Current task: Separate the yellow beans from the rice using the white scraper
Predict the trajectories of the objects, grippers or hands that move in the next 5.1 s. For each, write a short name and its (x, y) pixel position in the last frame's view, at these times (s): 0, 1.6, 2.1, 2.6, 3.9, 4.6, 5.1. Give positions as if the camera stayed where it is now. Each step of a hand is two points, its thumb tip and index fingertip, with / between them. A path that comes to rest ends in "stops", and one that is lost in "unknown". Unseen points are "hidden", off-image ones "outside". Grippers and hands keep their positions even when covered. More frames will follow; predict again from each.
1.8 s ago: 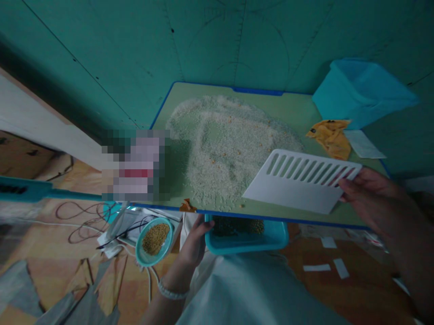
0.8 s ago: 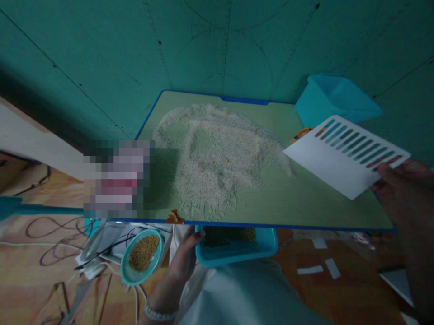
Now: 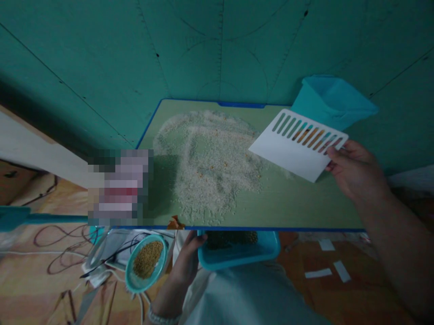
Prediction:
white slotted scraper: (298, 144) (316, 173) (313, 176) hidden (287, 182) (287, 206) (250, 136)
right hand: (322, 148)/(328, 144) (342, 176)/(340, 168) (337, 179)/(337, 172) unknown

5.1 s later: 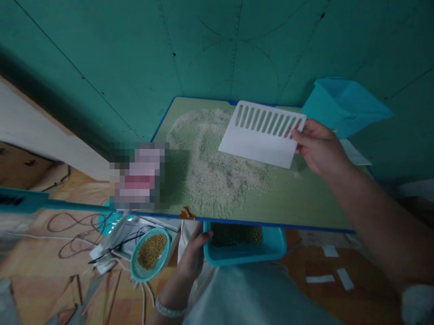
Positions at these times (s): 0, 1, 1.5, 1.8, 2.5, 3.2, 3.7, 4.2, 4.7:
white slotted scraper: (262, 134) (225, 201) (221, 184) (224, 162) (252, 124) (256, 155) (272, 116) (251, 111) (247, 113)
teal rectangular tub with beans: (244, 243) (232, 241) (231, 240) (231, 240) (232, 241) stops
pile of white rice: (222, 165) (222, 165) (223, 139) (224, 125) (223, 146) (216, 132) (234, 147) stops
left hand: (213, 231)/(214, 212) (201, 232)/(203, 214) (200, 230)/(201, 212) (201, 231)/(202, 212) (199, 232)/(201, 213) (204, 230)/(201, 209) (203, 230)/(202, 211) stops
right hand: (287, 131)/(291, 129) (252, 198)/(250, 198) (247, 184)/(248, 183) (247, 162)/(250, 160) (275, 129)/(282, 129) (277, 151)/(281, 152) (294, 116)/(299, 115) (270, 107)/(273, 107) (266, 109)/(269, 109)

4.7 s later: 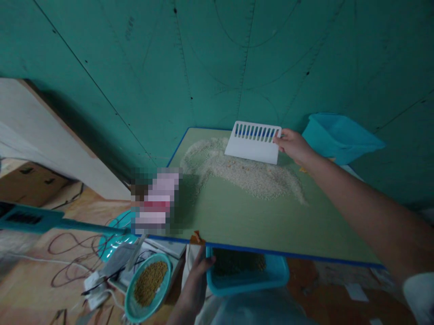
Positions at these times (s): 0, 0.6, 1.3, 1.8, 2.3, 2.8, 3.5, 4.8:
white slotted scraper: (254, 143) (251, 147) (245, 152) (245, 155) (245, 157) (261, 142) (252, 145) (245, 154)
pile of white rice: (244, 172) (244, 173) (243, 177) (244, 180) (243, 183) (244, 172) (244, 173) (243, 179)
right hand: (270, 140)/(273, 140) (268, 143)/(271, 143) (263, 148)/(265, 148) (262, 151)/(265, 151) (262, 152)/(267, 152) (275, 139)/(280, 140) (268, 143)/(272, 143) (262, 151)/(265, 149)

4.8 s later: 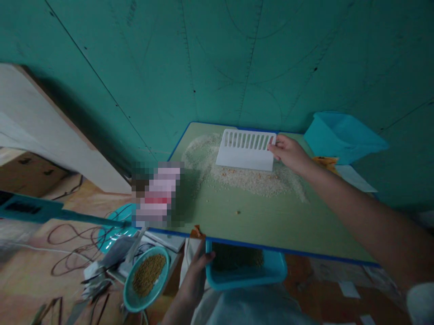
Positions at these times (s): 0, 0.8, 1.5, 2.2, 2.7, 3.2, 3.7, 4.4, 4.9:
white slotted scraper: (247, 150) (246, 160) (248, 164) (247, 174) (245, 178) (263, 181) (306, 207) (295, 198) (277, 200)
pile of white rice: (244, 175) (242, 184) (241, 185) (225, 150) (227, 152) (225, 161) (234, 167) stops
small cluster of yellow beans: hidden hidden (237, 192) (231, 198) (228, 202) (223, 205) stops
right hand: (265, 147)/(268, 146) (266, 154)/(269, 153) (267, 161)/(273, 160) (267, 169)/(272, 168) (267, 174)/(270, 172) (287, 182)/(290, 180) (331, 207)/(330, 206) (318, 202)/(319, 201) (301, 198)/(304, 200)

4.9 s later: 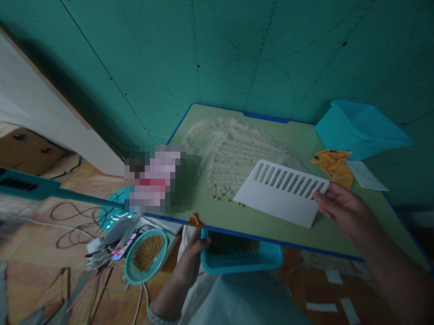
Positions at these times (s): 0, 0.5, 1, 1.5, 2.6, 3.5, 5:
white slotted scraper: (281, 192) (277, 198) (276, 203) (259, 184) (248, 189) (263, 201) (265, 185)
teal rectangular tub with beans: (241, 251) (240, 251) (238, 249) (233, 249) (228, 247) stops
small cluster of yellow beans: (224, 195) (224, 195) (224, 195) (216, 199) (210, 212) hidden hidden
left hand: (210, 237)/(212, 217) (209, 237)/(211, 217) (207, 236)/(208, 216) (201, 238)/(203, 216) (198, 235)/(199, 215) stops
right hand: (309, 192)/(311, 194) (305, 197)/(307, 202) (305, 201)/(304, 203) (284, 183)/(287, 184) (272, 188)/(274, 183) (290, 198)/(292, 197) (290, 183)/(294, 186)

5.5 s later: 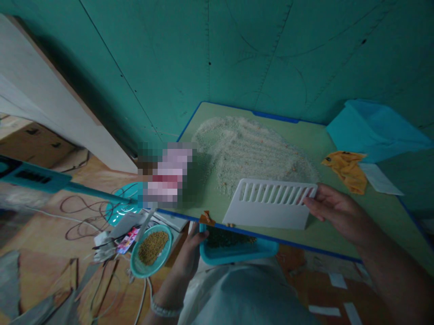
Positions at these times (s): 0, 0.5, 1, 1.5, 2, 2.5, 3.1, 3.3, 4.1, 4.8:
white slotted scraper: (271, 203) (271, 167) (259, 172) (256, 190) (286, 180) (304, 186) (293, 189) (292, 198) (343, 183) (338, 191)
teal rectangular tub with beans: (238, 245) (236, 245) (231, 243) (231, 243) (233, 244) (243, 247) (243, 247) (242, 247) (245, 249) (251, 248)
pile of white rice: (249, 153) (249, 153) (242, 139) (247, 154) stops
left hand: (208, 231)/(209, 214) (206, 233)/(207, 210) (202, 232)/(202, 211) (201, 230)/(203, 211) (203, 231)/(203, 211) (213, 231)/(214, 213) (214, 232)/(214, 213) (212, 233)/(213, 217) (214, 233)/(216, 214) (219, 234)/(220, 218)
right hand: (297, 199)/(299, 201) (296, 168)/(298, 169) (285, 172)/(290, 172) (281, 185)/(283, 183) (314, 183)/(315, 179) (330, 190)/(335, 190) (319, 193)/(323, 194) (319, 196)/(323, 196) (358, 193)/(374, 190) (370, 201)/(372, 199)

